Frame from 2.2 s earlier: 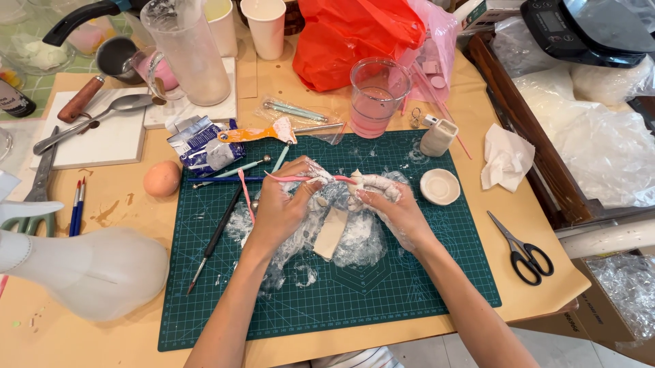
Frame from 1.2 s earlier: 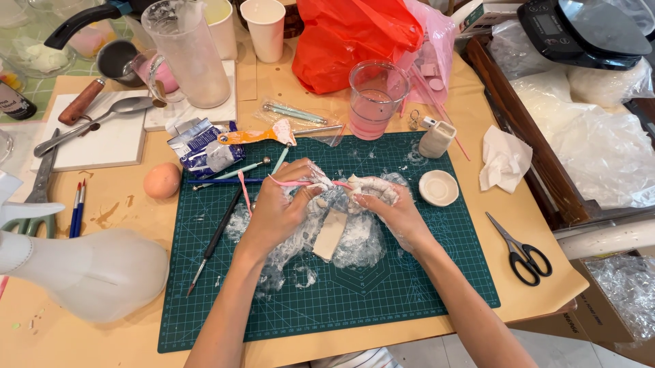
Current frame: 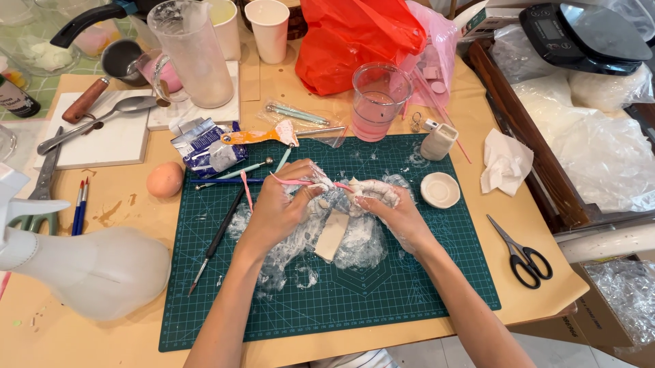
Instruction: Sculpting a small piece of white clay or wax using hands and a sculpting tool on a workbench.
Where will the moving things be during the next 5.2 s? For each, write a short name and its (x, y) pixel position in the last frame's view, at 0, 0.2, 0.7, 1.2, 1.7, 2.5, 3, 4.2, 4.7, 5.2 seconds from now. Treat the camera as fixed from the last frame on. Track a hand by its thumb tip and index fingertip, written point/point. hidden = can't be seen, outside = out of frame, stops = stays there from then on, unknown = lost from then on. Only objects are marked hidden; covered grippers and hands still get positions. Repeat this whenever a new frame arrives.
pink sculpting tool: (310, 183) (310, 183) (311, 183) (315, 185) (322, 191) (325, 196) (327, 203) (315, 181) stops
small white clay figure: (356, 190) (356, 189) (356, 188) (357, 185) (358, 185) (357, 184) (357, 183) (362, 180) stops
left hand: (322, 191)/(319, 187) (324, 189)/(318, 187) (324, 189)/(319, 186) (329, 190)/(323, 189) (341, 193)/(333, 193) (343, 194)/(336, 192) (343, 199)/(340, 195) (335, 183)/(330, 185) (321, 175)/(327, 183) (324, 175)/(330, 184)
right hand: (361, 201)/(353, 189) (361, 200)/(353, 190) (361, 200)/(354, 190) (358, 200)/(352, 187) (357, 200)/(350, 184) (357, 200)/(351, 184) (357, 200)/(352, 185) (368, 191)/(358, 178) (374, 187)/(361, 177) (375, 187)/(362, 176)

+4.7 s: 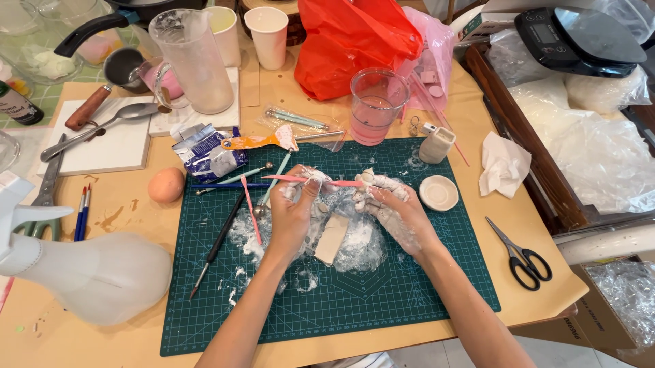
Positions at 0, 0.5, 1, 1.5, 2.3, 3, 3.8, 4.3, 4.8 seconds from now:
pink sculpting tool: (310, 181) (312, 182) (313, 184) (324, 203) (355, 217) (272, 172) (288, 239) stops
left hand: (321, 177)/(327, 186) (324, 178)/(330, 186) (328, 182)/(332, 187) (343, 198)/(340, 205) (357, 221)/(362, 214) (285, 170)/(279, 185) (370, 187)/(359, 165) (373, 185)/(362, 168) (359, 171)/(364, 162)
right hand: (374, 189)/(361, 179) (374, 190)/(362, 179) (391, 175)/(363, 174) (387, 178)/(362, 178) (395, 171)/(365, 174) (384, 183)/(365, 176) (407, 166)/(365, 174) (405, 169)/(366, 175) (370, 192)/(360, 184)

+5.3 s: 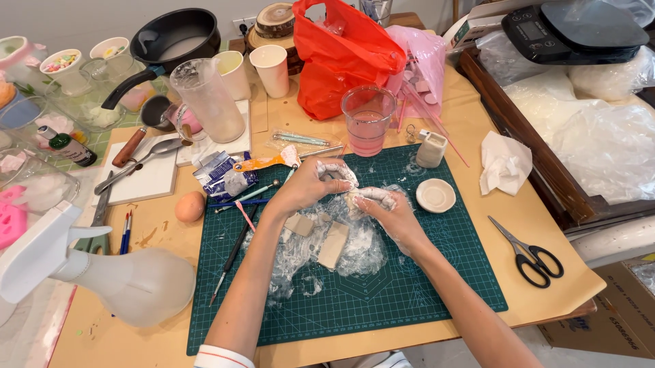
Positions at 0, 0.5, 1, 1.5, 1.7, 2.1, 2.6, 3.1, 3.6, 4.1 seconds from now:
left hand: (350, 187)/(351, 181) (348, 183)/(351, 178) (350, 189)/(355, 187) (355, 189)/(348, 186) (355, 188)/(349, 184) (350, 191)/(350, 184) (352, 194)/(350, 175) (356, 147)/(360, 114) (355, 141)/(355, 122) (350, 162)/(351, 157)
right hand: (359, 202)/(351, 200) (359, 203)/(351, 199) (362, 205)/(350, 201) (358, 205)/(352, 199) (360, 203)/(354, 196) (362, 209)/(352, 203) (368, 209)/(356, 203) (371, 200)/(361, 198) stops

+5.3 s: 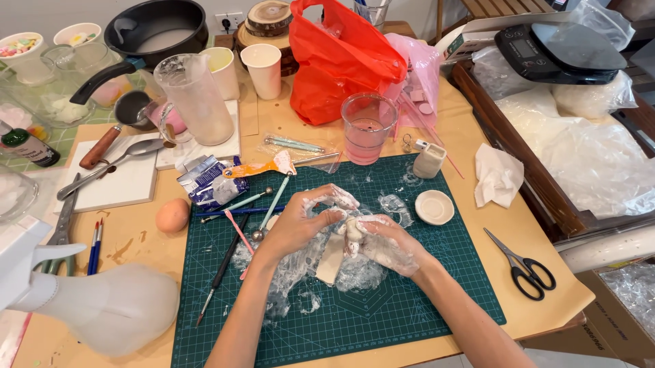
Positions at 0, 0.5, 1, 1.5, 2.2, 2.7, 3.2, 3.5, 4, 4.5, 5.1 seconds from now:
small white clay figure: (353, 230) (355, 226) (354, 222) (348, 222) (348, 219) (351, 219) (360, 217) (367, 211) (379, 199) (379, 176) (373, 179)
left hand: (345, 218)/(352, 209) (342, 212)/(350, 208) (338, 206)/(348, 208) (342, 213)/(345, 208) (346, 216)/(346, 208) (347, 214)/(347, 208) (362, 214)/(356, 206) (365, 205)/(357, 200) (382, 195)/(370, 188) (343, 177)/(342, 168) (328, 184)/(329, 172)
right hand: (363, 223)/(348, 229) (370, 217)/(348, 224) (368, 217)/(350, 214) (358, 227)/(351, 218) (349, 230)/(347, 219) (356, 227)/(349, 217) (365, 225)/(359, 215) (369, 221)/(367, 210) (377, 209)/(378, 194) (384, 181)/(378, 174) (376, 184)/(373, 176)

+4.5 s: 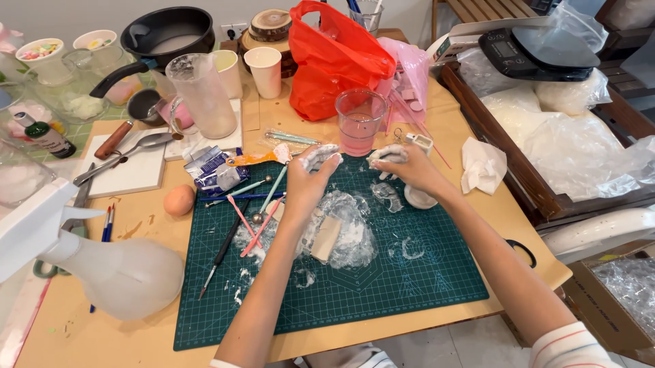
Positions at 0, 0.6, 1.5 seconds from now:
left hand: (338, 158)/(337, 151) (324, 165)/(325, 156) (329, 165)/(332, 157)
right hand: (377, 165)/(372, 160) (370, 171)/(368, 164) (364, 175)/(368, 165)

